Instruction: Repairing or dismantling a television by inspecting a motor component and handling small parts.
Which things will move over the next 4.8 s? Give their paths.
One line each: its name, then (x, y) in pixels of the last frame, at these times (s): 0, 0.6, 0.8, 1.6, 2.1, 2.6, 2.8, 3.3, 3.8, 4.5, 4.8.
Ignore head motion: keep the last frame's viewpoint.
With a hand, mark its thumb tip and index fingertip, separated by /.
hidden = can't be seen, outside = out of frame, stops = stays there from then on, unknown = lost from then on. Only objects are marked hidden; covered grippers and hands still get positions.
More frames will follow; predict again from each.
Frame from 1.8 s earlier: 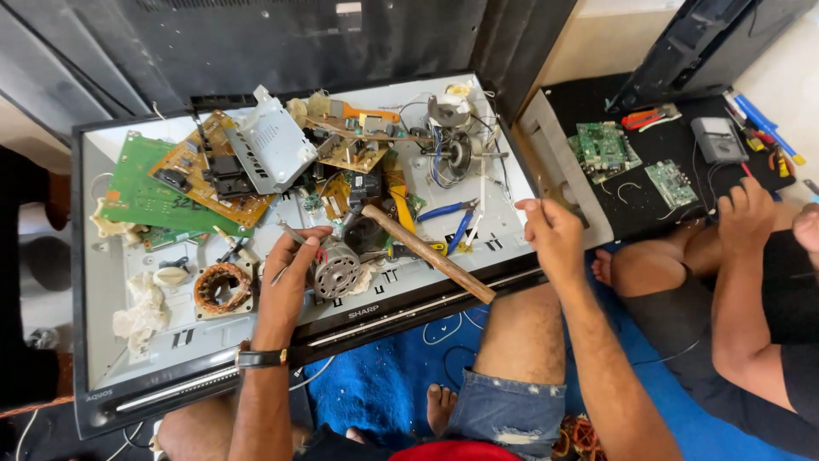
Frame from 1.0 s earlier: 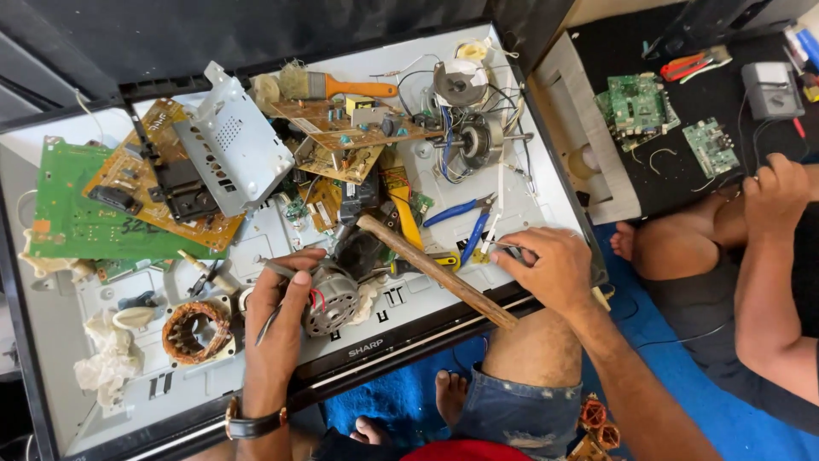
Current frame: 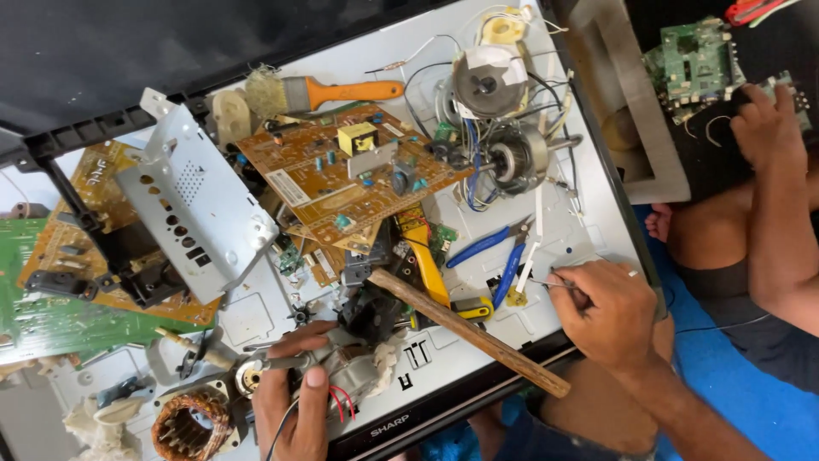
red-handled screwdriver: (566, 289) (590, 302) (580, 291) hidden hidden hidden hidden hidden outside outside outside
round silver motor with red wires: (343, 369) (345, 365) (341, 380) (319, 366) (312, 369) stops
left hand: (319, 369)/(327, 349) (319, 387)/(318, 350) (321, 414)/(320, 376) (300, 430)/(277, 395) outside outside outside outside outside outside outside
right hand: (557, 278)/(559, 282) (568, 293)/(572, 293) (568, 290)/(578, 297) (668, 398)/(639, 385) (559, 392)/(552, 384) outside/(555, 451) outside outside outside outside outside

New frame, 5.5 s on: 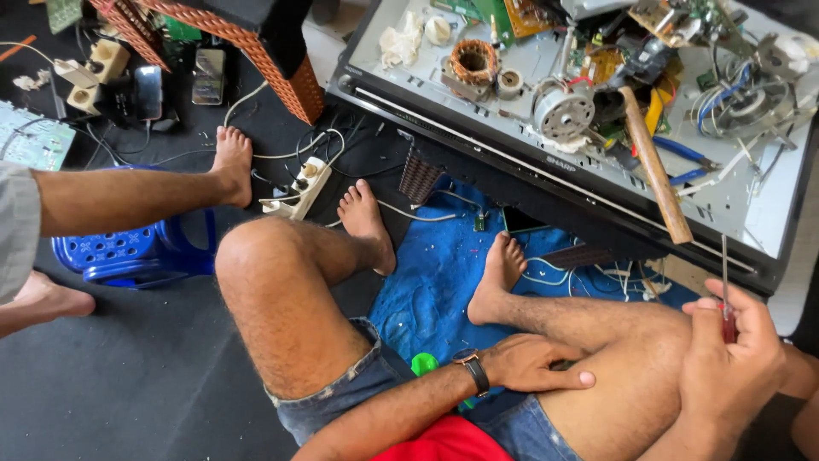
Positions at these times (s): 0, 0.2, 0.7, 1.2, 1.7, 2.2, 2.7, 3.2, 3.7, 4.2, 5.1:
red-handled screwdriver: (727, 305) (742, 311) (714, 295) (698, 307) (708, 276) (729, 285) (744, 300) (742, 290) (737, 284) (735, 278) (746, 284)
cut clear plastic bottle of small parts: hidden hidden hidden hidden hidden (395, 187) (439, 241) (438, 236) (441, 236) (441, 244) (449, 247)
left hand: (582, 372)/(570, 373) (516, 298)/(484, 249) (386, 133)/(380, 134) (412, 125)/(405, 130) (384, 143)/(375, 151) (384, 209)/(382, 204) (427, 254)/(425, 254) (427, 249)/(422, 245) (439, 259)/(447, 240) (432, 285)/(452, 256) (431, 283)/(452, 265)
right hand: (707, 308)/(715, 284) (718, 313)/(728, 288) (692, 295)/(699, 276) (675, 309)/(694, 287) (684, 276)/(698, 257) (709, 284)/(717, 261) (720, 297)/(726, 278) (717, 293)/(725, 273) (712, 289)/(721, 268) (713, 289)/(721, 265) (720, 294)/(731, 272)

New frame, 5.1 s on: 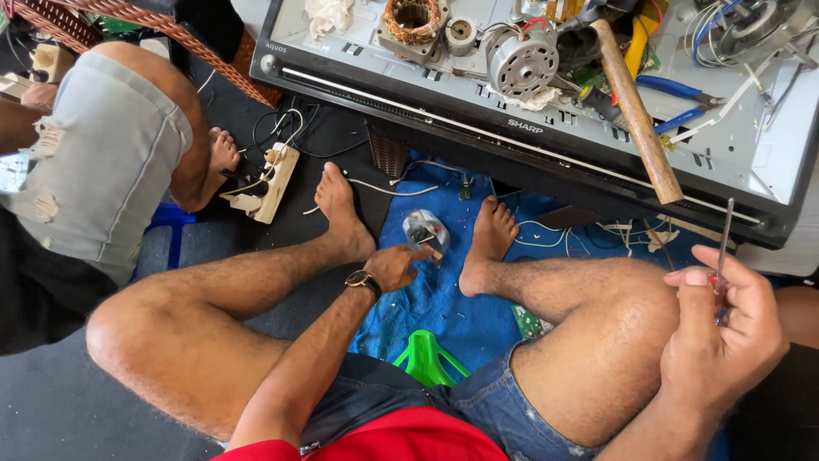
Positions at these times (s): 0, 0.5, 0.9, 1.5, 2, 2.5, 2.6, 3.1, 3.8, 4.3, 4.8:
red-handled screwdriver: (722, 266) (720, 269) (721, 266) (715, 272) (778, 256) (737, 177) (720, 156) (667, 149) (674, 153) (672, 179) (631, 157)
cut clear plastic bottle of small parts: (426, 233) (429, 225) (431, 231) (427, 233) (501, 243) outside outside outside outside outside outside
left hand: (409, 271)/(431, 251) (417, 261)/(425, 238) (417, 265)/(426, 247) (422, 258)/(419, 254) (464, 283)/(447, 279) outside/(607, 18) outside/(587, 13) outside (770, 39)/outside outside outside
right hand: (693, 278)/(705, 253) (694, 281)/(705, 257) (694, 281)/(703, 254) (689, 281)/(698, 256) (754, 257)/(752, 231) outside/(764, 68) outside/(727, 45) (759, 82)/(653, 38) outside/(677, 63) (750, 119)/(674, 81) (613, 163)/(607, 95)

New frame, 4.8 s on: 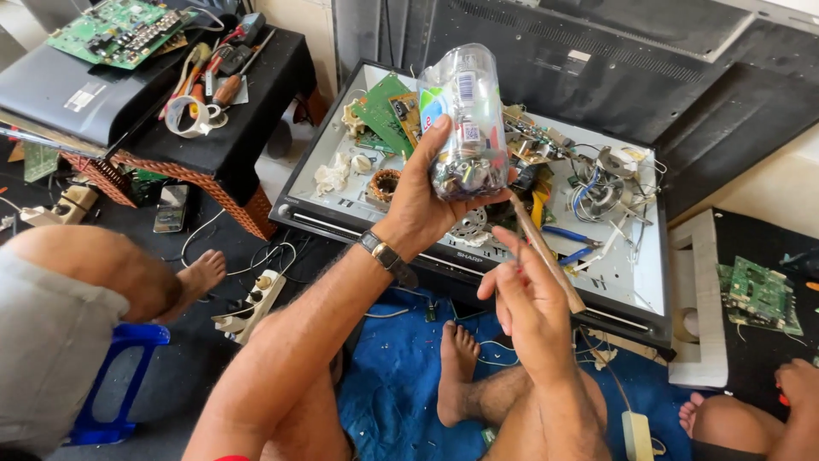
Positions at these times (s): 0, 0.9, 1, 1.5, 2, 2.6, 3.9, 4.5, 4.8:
red-handled screwdriver: (518, 262) (508, 240) (511, 239) (526, 247) (526, 252) (522, 260) hidden (555, 263) (567, 252)
cut clear plastic bottle of small parts: (463, 124) (463, 120) (464, 119) (461, 116) (479, 126) (510, 147) (522, 219) (496, 191) (472, 144)
left hand: (440, 114)/(481, 135) (443, 125)/(479, 115) (448, 128)/(480, 118) (469, 141)/(470, 118) (474, 152)/(477, 124) (538, 208)/(481, 141) (495, 185)/(529, 179) (471, 152)/(489, 160) (445, 124)/(461, 131)
right hand: (508, 266)/(501, 230) (519, 262)/(518, 239) (522, 261)/(521, 239) (540, 259)/(533, 239) (528, 259)/(522, 237) (556, 244)/(533, 216) (572, 234)/(556, 212) (575, 241)/(572, 227) (564, 250)/(587, 215)

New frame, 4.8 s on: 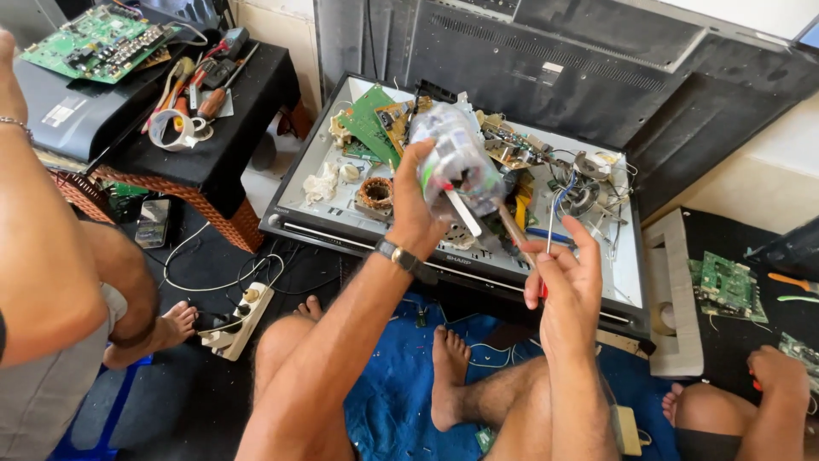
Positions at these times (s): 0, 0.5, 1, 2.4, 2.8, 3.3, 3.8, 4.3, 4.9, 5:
red-handled screwdriver: (546, 259) (530, 246) (519, 244) (469, 210) (482, 199) (466, 207) (477, 200) (452, 189) (440, 198) (435, 196)
cut clear plastic bottle of small parts: (454, 160) (444, 164) (438, 165) (401, 154) (407, 172) (404, 143) (421, 158) (422, 162) stops
left hand: (428, 142)/(444, 148) (412, 139)/(430, 139) (405, 147)/(425, 142) (357, 141)/(390, 129) (351, 147)/(388, 139) (367, 137)/(401, 115) (380, 148)/(424, 127) (391, 156)/(430, 138) (392, 164)/(435, 146) (392, 164)/(435, 147)
right hand: (543, 257)/(563, 224) (530, 254)/(535, 227) (525, 254)/(526, 234) (478, 213)/(472, 190) (502, 209)/(497, 196) (488, 220)/(482, 205) (466, 211)/(476, 191) (459, 200)/(455, 182) (430, 201)/(441, 187) (430, 198)/(439, 182)

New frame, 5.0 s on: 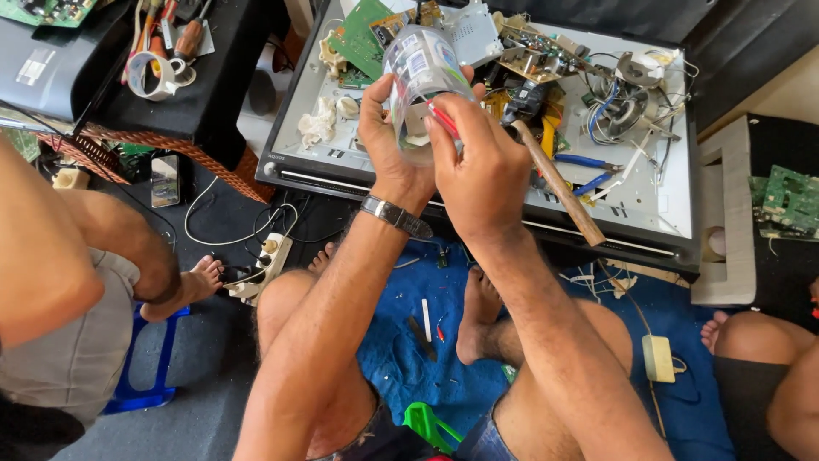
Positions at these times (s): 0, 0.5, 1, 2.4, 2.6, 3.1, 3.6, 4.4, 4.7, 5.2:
red-handled screwdriver: (440, 118) (433, 103) (432, 107) (442, 116) (443, 117) (442, 109) (444, 113) (461, 133) (456, 128) (454, 125)
left hand: (387, 80)/(441, 52) (397, 82)/(447, 60) (395, 86)/(448, 57) (392, 96)/(441, 66) stops
right hand: (435, 121)/(443, 99) (436, 110)/(440, 94) (436, 112)/(439, 98) (443, 127)/(450, 103) (442, 125)/(449, 103) (444, 118)/(452, 101) (448, 123)/(456, 102) (462, 144)/(467, 119) (459, 138)/(464, 115) (455, 136)/(463, 110)

